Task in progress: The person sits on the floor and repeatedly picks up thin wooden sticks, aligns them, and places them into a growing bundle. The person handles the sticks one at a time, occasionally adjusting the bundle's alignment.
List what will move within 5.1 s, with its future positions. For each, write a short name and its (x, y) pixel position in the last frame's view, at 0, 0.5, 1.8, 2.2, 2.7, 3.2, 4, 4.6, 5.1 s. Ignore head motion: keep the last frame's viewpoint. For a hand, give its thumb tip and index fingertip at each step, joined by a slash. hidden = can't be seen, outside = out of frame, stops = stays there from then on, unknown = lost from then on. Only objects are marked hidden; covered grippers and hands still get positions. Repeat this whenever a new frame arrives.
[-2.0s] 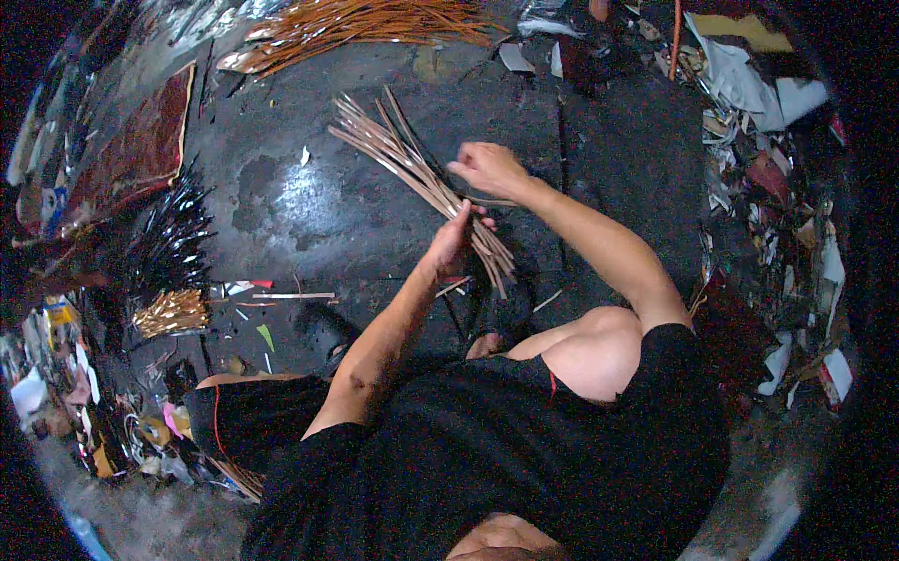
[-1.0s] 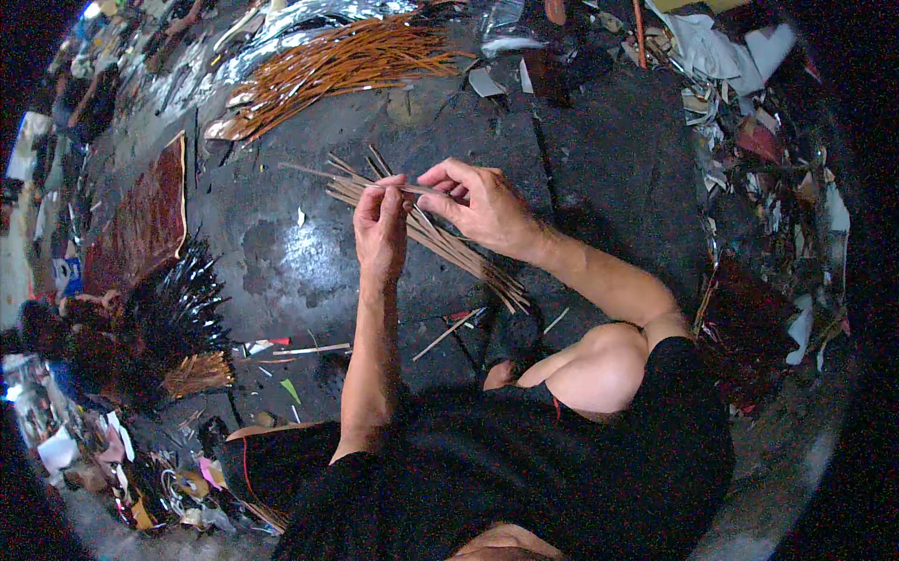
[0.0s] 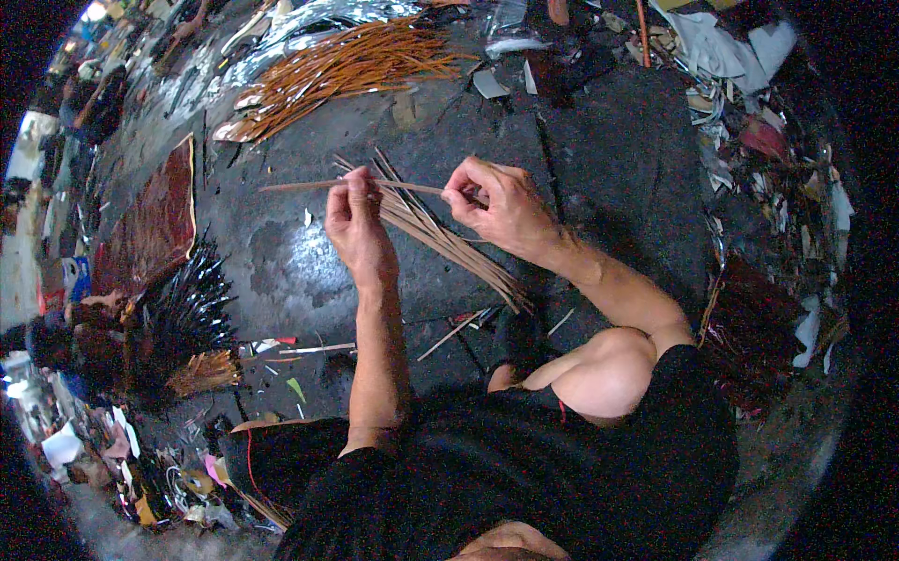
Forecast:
single thin brown stick: (410, 188) (400, 215) hidden hidden hidden hidden hidden hidden hidden
single thin brown stick: hidden hidden hidden hidden hidden (415, 223) (395, 200) (432, 197) (435, 195)
left hand: (357, 178)/(370, 176) (312, 183)/(322, 185) (416, 249)/(418, 249) (411, 247)/(413, 249) (412, 244)/(415, 248) (392, 245)/(395, 246) (370, 198)/(378, 187) (431, 202)/(436, 204) (432, 200)/(436, 207)
right hand: (449, 196)/(459, 189) (475, 250)/(479, 242) (448, 247)/(454, 231) (443, 257)/(451, 228) (453, 247)/(447, 227) (412, 232)/(413, 224) (423, 218)/(432, 202) (440, 202)/(448, 190) (445, 195)/(447, 194)

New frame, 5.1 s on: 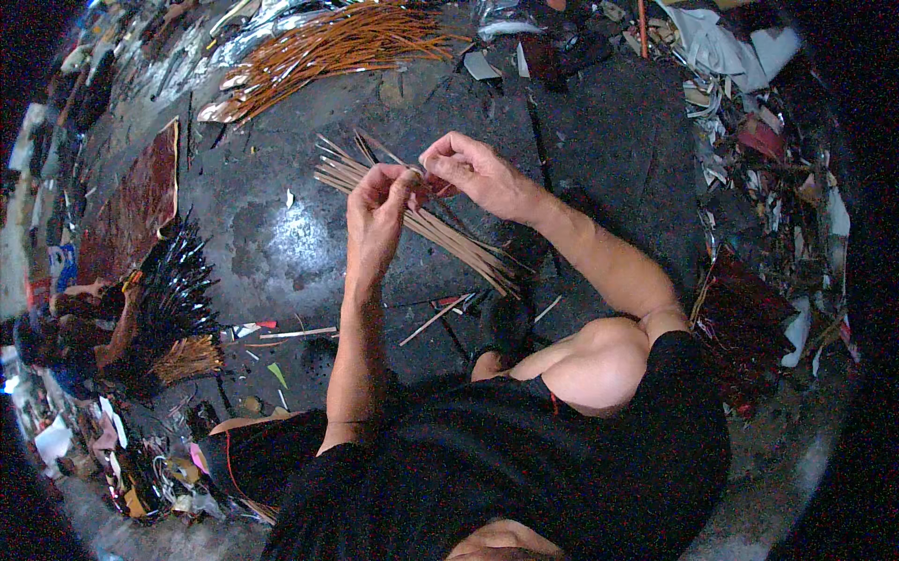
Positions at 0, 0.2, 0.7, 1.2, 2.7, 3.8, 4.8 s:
left hand: (416, 177)/(420, 186) (402, 168)/(409, 175) (379, 162)/(390, 154) (389, 163)/(406, 162) (392, 170)/(409, 164) (398, 171)/(404, 166) (326, 165)/(337, 157)

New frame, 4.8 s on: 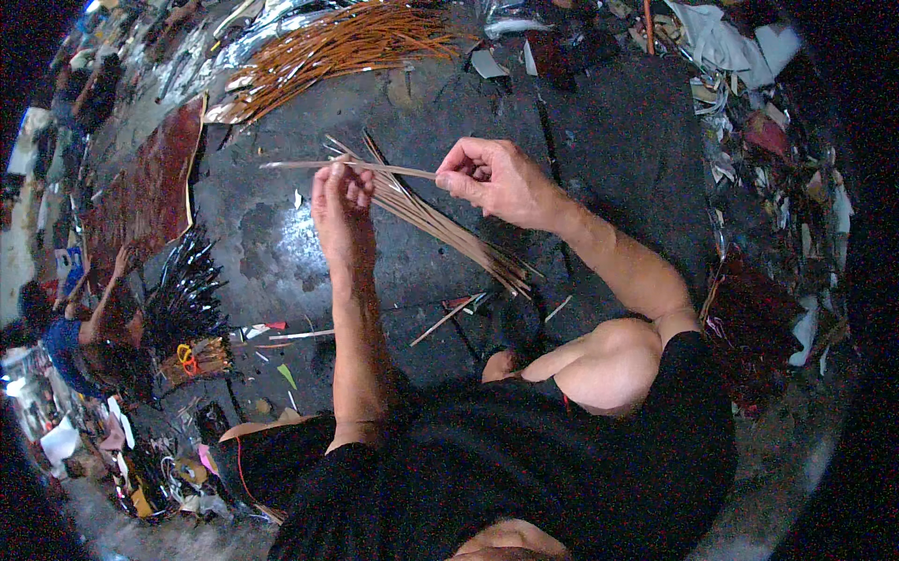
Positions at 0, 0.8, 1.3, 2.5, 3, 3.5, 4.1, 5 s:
bundle of thin brown sticks: (430, 220) (430, 220) (430, 220) (430, 220) (430, 220) (428, 219) (417, 271) (388, 219)
single thin brown stick: (419, 174) (419, 184) (532, 157) (749, 380) stops
left hand: (336, 166)/(347, 158) (305, 181)/(310, 168) (368, 182)/(376, 171) (357, 178)/(365, 170) (357, 218)/(362, 215) (429, 228)/(441, 242) (358, 210)/(372, 205) (372, 176)/(382, 171)
right hand: (443, 181)/(449, 178) (466, 191)/(474, 181) (531, 164)/(532, 162) (711, 396)/(716, 394) (501, 232)/(502, 215) (458, 248)/(459, 233) (439, 307)/(436, 302) (435, 225)/(435, 220)

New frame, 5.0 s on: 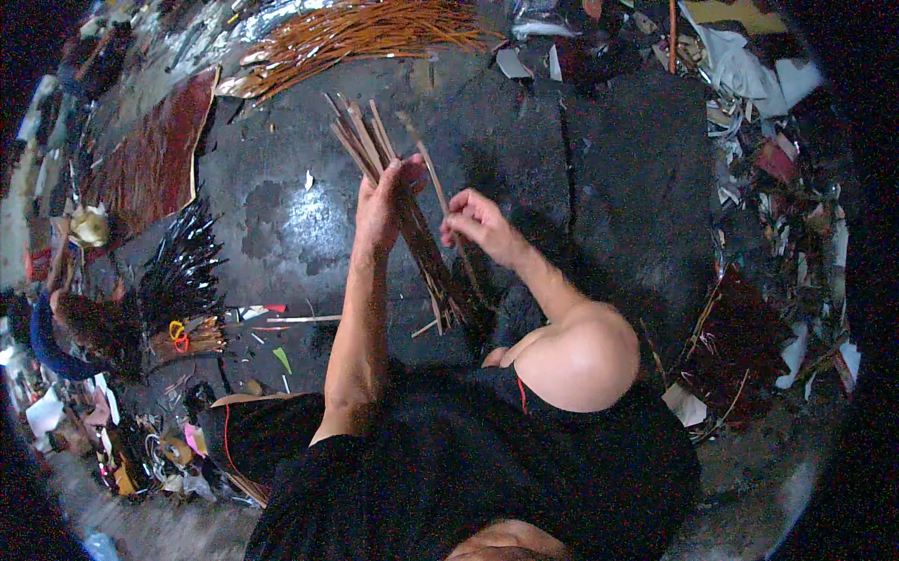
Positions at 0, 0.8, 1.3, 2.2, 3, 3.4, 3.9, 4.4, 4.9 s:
bundle of thin brown sticks: (400, 208) (418, 97) (370, 98) (368, 106) (383, 114) (381, 123) (337, 126) (371, 123) (367, 123)
small bunch of thin brown sticks: hidden (475, 55) (478, 56) (468, 78) (489, 98) (472, 78) (478, 98) (495, 75) (478, 90)
left hand: (394, 163)/(403, 159) (432, 57)/(443, 59) (376, 48)/(382, 38) (357, 75)/(367, 67) (357, 78)/(366, 71) (394, 82)/(394, 76) (327, 79)/(336, 78) (370, 85)/(393, 88) (369, 84)/(385, 76)
right hand: (452, 218)/(451, 213) outside outside (402, 21)/(413, 39) outside/(422, 8) (402, 24)/(406, 25) (425, 35)/(442, 35) outside/(445, 11) (408, 37)/(416, 48)

